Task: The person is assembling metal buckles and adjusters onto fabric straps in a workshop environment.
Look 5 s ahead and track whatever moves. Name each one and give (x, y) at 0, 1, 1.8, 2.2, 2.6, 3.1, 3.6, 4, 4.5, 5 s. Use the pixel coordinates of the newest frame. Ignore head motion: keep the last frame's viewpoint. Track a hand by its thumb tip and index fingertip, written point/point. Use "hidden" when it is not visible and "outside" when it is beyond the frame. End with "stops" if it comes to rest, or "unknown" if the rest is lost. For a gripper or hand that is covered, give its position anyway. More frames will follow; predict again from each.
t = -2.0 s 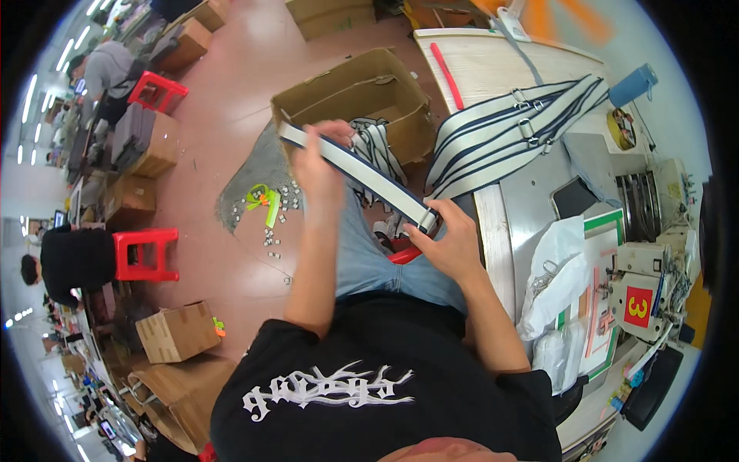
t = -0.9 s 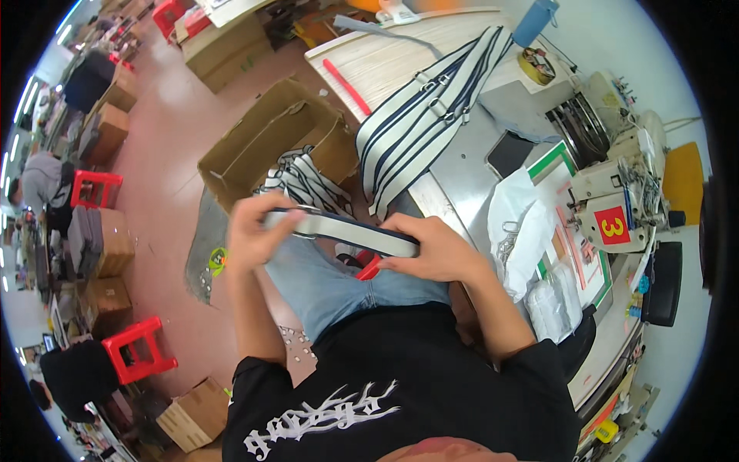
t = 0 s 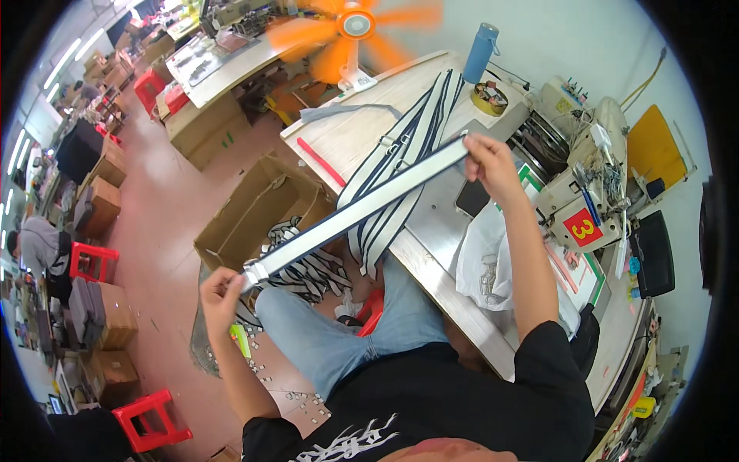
white strap with navy edges: (356, 213) (404, 198) (411, 197) stops
white strap with navy edges: hidden hidden hidden (287, 269) (275, 267) (244, 270) (272, 278) (305, 289) (326, 295) (289, 312)
left hand: (240, 277)/(240, 283) (353, 290)/(352, 282) (354, 297)/(350, 285) (301, 272)/(290, 262) (283, 269)/(277, 265) (227, 261)/(217, 250) (256, 257)/(241, 232) (250, 271)/(236, 253) (348, 306)/(356, 299) (258, 280)/(263, 255)
right hand: (467, 140)/(461, 148) (453, 82)/(456, 82) (454, 202)/(450, 202) (409, 333)/(405, 330) (410, 322)/(406, 321) (381, 317)/(377, 317) (293, 313)/(292, 307) (360, 311)/(353, 305) (364, 295)/(345, 305) (333, 317)/(325, 335)

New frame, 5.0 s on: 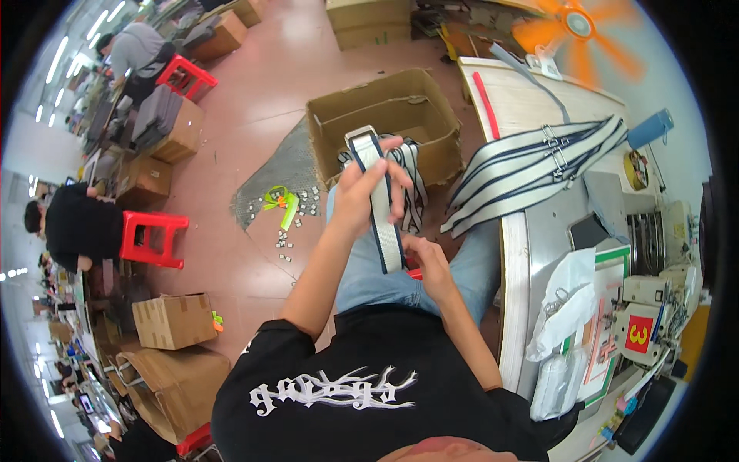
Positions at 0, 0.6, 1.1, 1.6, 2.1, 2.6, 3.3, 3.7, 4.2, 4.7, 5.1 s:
white strap with navy edges: (382, 208) (377, 226) (418, 235) (448, 169) (415, 214) (426, 215) (457, 236) (459, 247) (446, 239) (439, 231) (446, 243)
small metal ring: hidden hidden hidden hidden hidden hidden hidden (585, 288) (478, 257) (464, 251) (464, 266)
left hand: (380, 160)/(395, 141) (321, 103)/(324, 92) (356, 115)/(378, 113) (457, 162)/(465, 169) (321, 75)/(333, 76) (421, 146)/(432, 154) (470, 253)/(473, 249) (472, 264)/(473, 258) (467, 263)/(461, 252) (456, 253)/(459, 243) (461, 265)/(461, 258)
right hand: (417, 241)/(394, 252) (447, 362)/(424, 344) (501, 338)/(476, 318) (453, 177)/(450, 165) (478, 351)/(472, 339) (491, 280)/(475, 289) (573, 289)/(576, 282) (583, 293)/(587, 293) (478, 269)/(486, 262) (462, 264)/(469, 254) (463, 269)/(472, 270)

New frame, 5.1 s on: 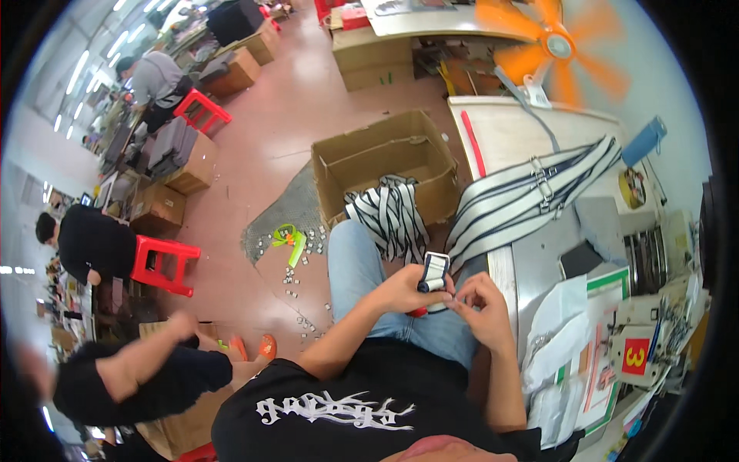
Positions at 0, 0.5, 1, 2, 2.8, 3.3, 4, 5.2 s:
white strap with navy edges: (434, 277) (423, 258) (415, 265) (420, 270) (424, 265) (415, 255) stops
small metal ring: (451, 299) (438, 256) hidden hidden hidden hidden hidden hidden
left hand: (449, 299)/(449, 291) (429, 264)/(426, 262) (418, 239)/(435, 230) (420, 259)/(426, 247) (414, 267)/(415, 259) (406, 257)/(409, 247) (383, 233)/(389, 232) (417, 248)/(434, 236)
right hand: (451, 302)/(460, 303) (534, 240)/(532, 234) (428, 261)/(433, 254) (434, 264)/(432, 257) (424, 261)/(430, 251) (416, 254)/(422, 245) (425, 269)/(433, 247) (418, 271)/(429, 249)

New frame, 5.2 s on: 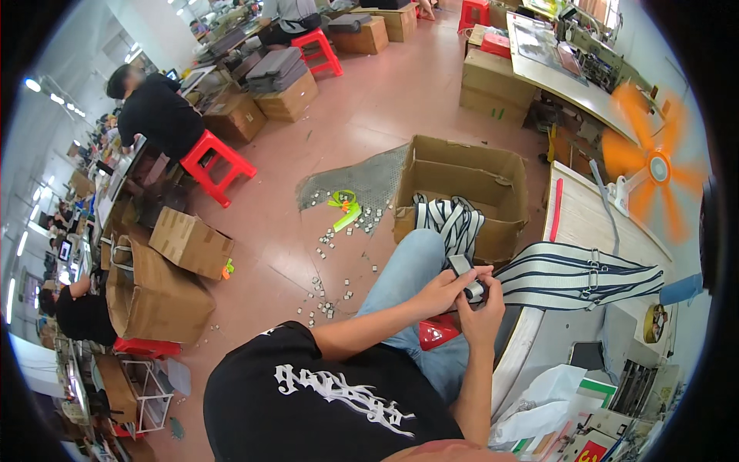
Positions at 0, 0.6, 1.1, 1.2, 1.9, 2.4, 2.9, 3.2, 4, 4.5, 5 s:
white strap with navy edges: (468, 278) (460, 274) (413, 221) (405, 212) (472, 290) (469, 271) (482, 270) (483, 268) (477, 259) (463, 253) (461, 252)
small metal ring: hidden hidden hidden hidden hidden hidden hidden hidden (496, 339) (482, 329) (478, 337)
left hand: (472, 272)/(489, 270) (464, 257)/(481, 261) (338, 127)/(362, 132) (301, 107)/(322, 106) (439, 278)/(442, 273) (371, 175)/(364, 182) (357, 177)/(350, 185) (354, 175)/(348, 184) (352, 175)/(348, 186) (341, 179)/(339, 186) (341, 192)/(341, 198)
right hand: (461, 292)/(479, 279) (452, 294)/(466, 278) (441, 299)/(457, 284) (444, 302)/(457, 288) (438, 307)/(455, 285) (461, 332)/(468, 310) (483, 346)/(492, 321) (501, 329)/(503, 328) (507, 337)/(519, 323) (490, 335)/(494, 318) (502, 330)/(503, 318)

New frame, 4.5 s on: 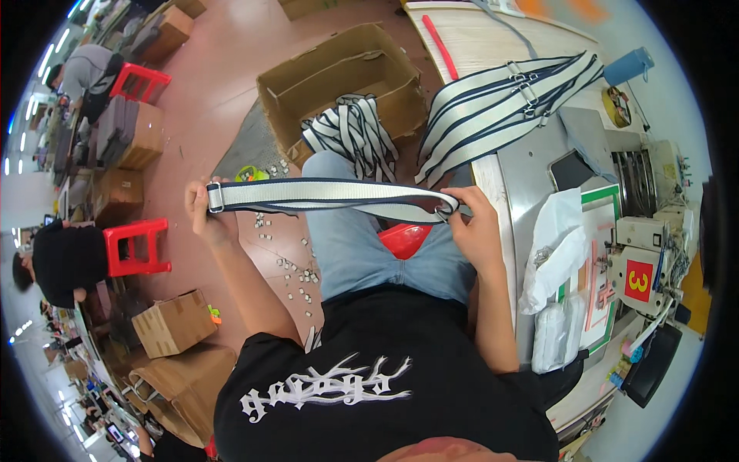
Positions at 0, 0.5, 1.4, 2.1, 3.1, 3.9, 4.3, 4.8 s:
white strap with navy edges: (329, 194) (325, 196) (351, 178) (509, 117) (488, 123) (502, 103) stops
small metal ring: (445, 210) (445, 226) (522, 207) (621, 64) hidden hidden hidden hidden
white strap with navy edges: hidden hidden hidden hidden hidden (337, 118) (384, 162) (388, 163)
left hand: (200, 186)/(205, 194) (217, 191)/(222, 196) (237, 161)/(236, 167) (373, 192)/(372, 189) (389, 194)/(389, 185) (346, 121)/(350, 119) (383, 161)/(389, 141) (341, 95)/(335, 73)
right hand: (457, 210)/(448, 192) (464, 203)/(457, 191) (513, 218)/(516, 205) (622, 62)/(624, 64) (567, 171)/(561, 167) (439, 307)/(435, 301) (423, 243)/(433, 218) (430, 243)/(421, 232)

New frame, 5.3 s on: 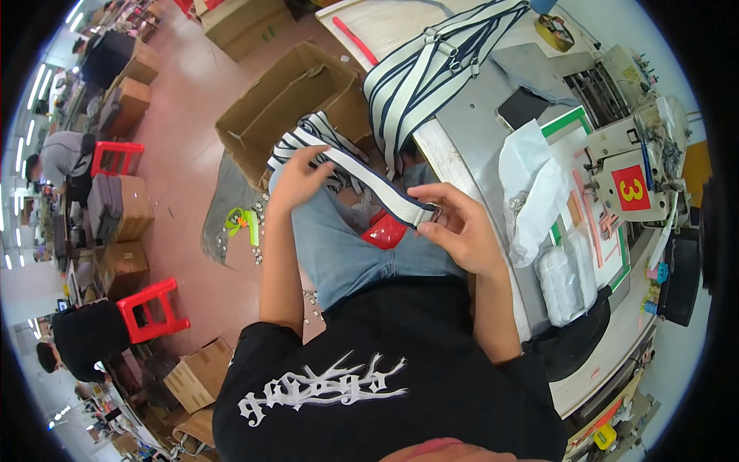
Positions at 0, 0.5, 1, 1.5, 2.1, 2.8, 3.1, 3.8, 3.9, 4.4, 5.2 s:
white strap with navy edges: (372, 182) (372, 167) (326, 127) (292, 159) (360, 193) (323, 190) (332, 182) (298, 149) (297, 146) (288, 159) (367, 211)
left hand: (329, 168)/(328, 148) (383, 169)/(403, 153) (329, 118)/(333, 85) (183, 63)/(190, 60) (316, 117)/(349, 99) (246, 89)/(262, 84) (262, 94)/(279, 93) (242, 90)/(265, 87) (234, 89)/(257, 84) (190, 76)/(207, 68) (324, 155)/(335, 159)
right hand: (425, 230)/(414, 195) (437, 149)/(391, 155) (364, 156)/(353, 145) (411, 273)/(401, 275) (394, 205)/(376, 195) (421, 298)/(405, 296) (367, 279)/(361, 268) (333, 186)/(335, 180) (351, 184)/(347, 174) (375, 245)/(366, 205) (416, 236)/(410, 244)

